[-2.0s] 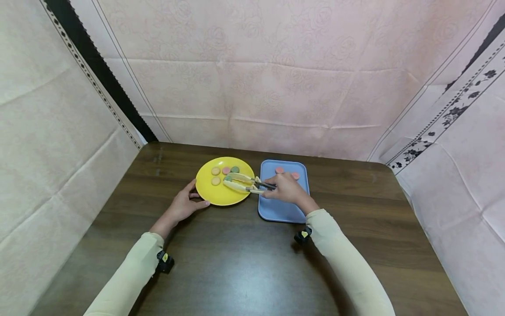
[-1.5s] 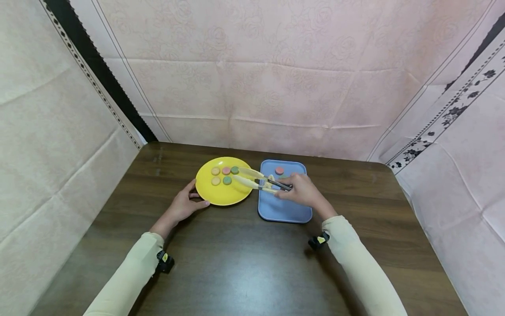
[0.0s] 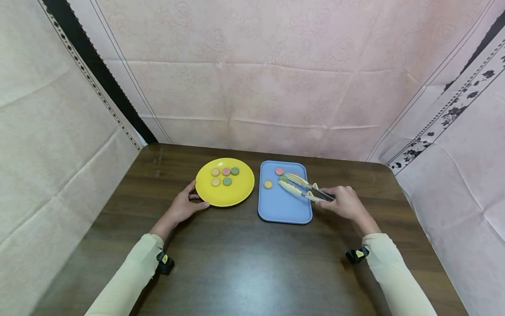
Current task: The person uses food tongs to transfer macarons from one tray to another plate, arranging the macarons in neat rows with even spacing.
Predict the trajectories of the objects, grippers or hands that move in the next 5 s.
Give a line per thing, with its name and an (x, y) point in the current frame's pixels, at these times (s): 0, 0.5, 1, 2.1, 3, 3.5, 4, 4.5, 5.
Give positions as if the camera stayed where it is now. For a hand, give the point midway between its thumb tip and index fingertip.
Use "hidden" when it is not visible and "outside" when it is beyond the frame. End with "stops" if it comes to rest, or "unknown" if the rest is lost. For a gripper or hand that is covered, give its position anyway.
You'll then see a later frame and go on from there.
cream-tipped food tongs: (306, 189) (306, 189) (296, 184) (259, 184) (282, 183) (293, 190) (291, 193) (292, 194) (290, 189)
green macaron: (282, 179) (283, 180) (272, 174) (238, 179) stops
right hand: (316, 197) (316, 197) (306, 193) (270, 189) (293, 190) (304, 199) (301, 201) (302, 201) (300, 197)

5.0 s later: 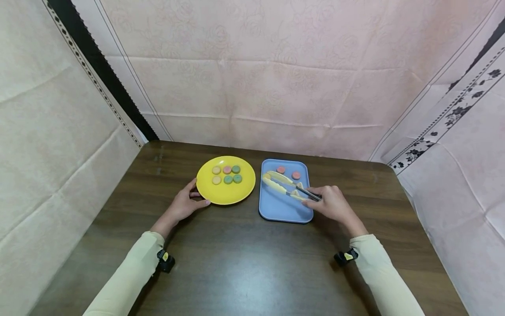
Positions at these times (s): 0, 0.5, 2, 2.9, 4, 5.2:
cream-tipped food tongs: (291, 188) (268, 183) (250, 187) (318, 174) (318, 182) (280, 181)
yellow macaron: (267, 176) (242, 175) (215, 189) stops
pink macaron: (296, 175) (296, 175) (296, 175) (296, 175) (297, 174) (255, 172)
right hand: (301, 196) (279, 191) (261, 194) (327, 181) (329, 189) (290, 189)

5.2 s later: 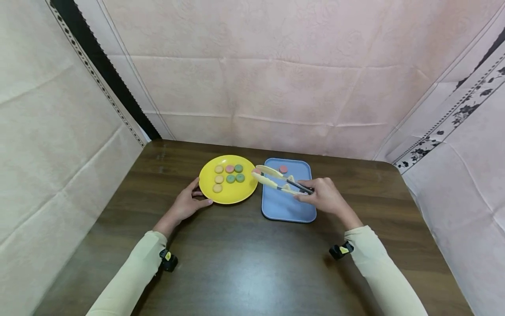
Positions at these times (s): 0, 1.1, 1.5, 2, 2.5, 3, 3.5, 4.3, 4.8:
cream-tipped food tongs: (282, 181) (254, 190) (264, 184) (302, 173) (307, 175) (305, 176) (305, 177) (293, 180) (272, 188)
pink macaron: (257, 171) (230, 186) stops
pink macaron: (283, 169) (283, 169) (283, 169) (283, 169) (283, 169) (283, 168) (284, 168) (266, 169) (246, 181)
right hand: (293, 189) (263, 196) (275, 191) (311, 180) (317, 181) (314, 183) (315, 184) (303, 187) (284, 193)

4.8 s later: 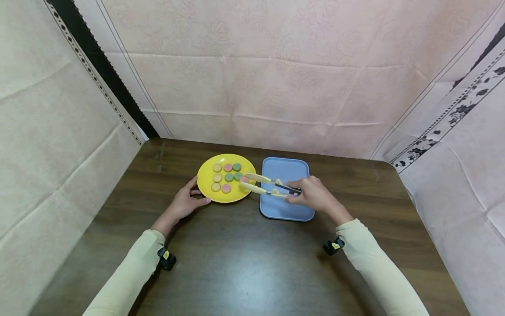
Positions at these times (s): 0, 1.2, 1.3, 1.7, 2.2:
cream-tipped food tongs: (271, 187) (282, 184) (288, 181) (321, 176) (349, 181)
right hand: (282, 192) (292, 192) (298, 192) (328, 187) (352, 191)

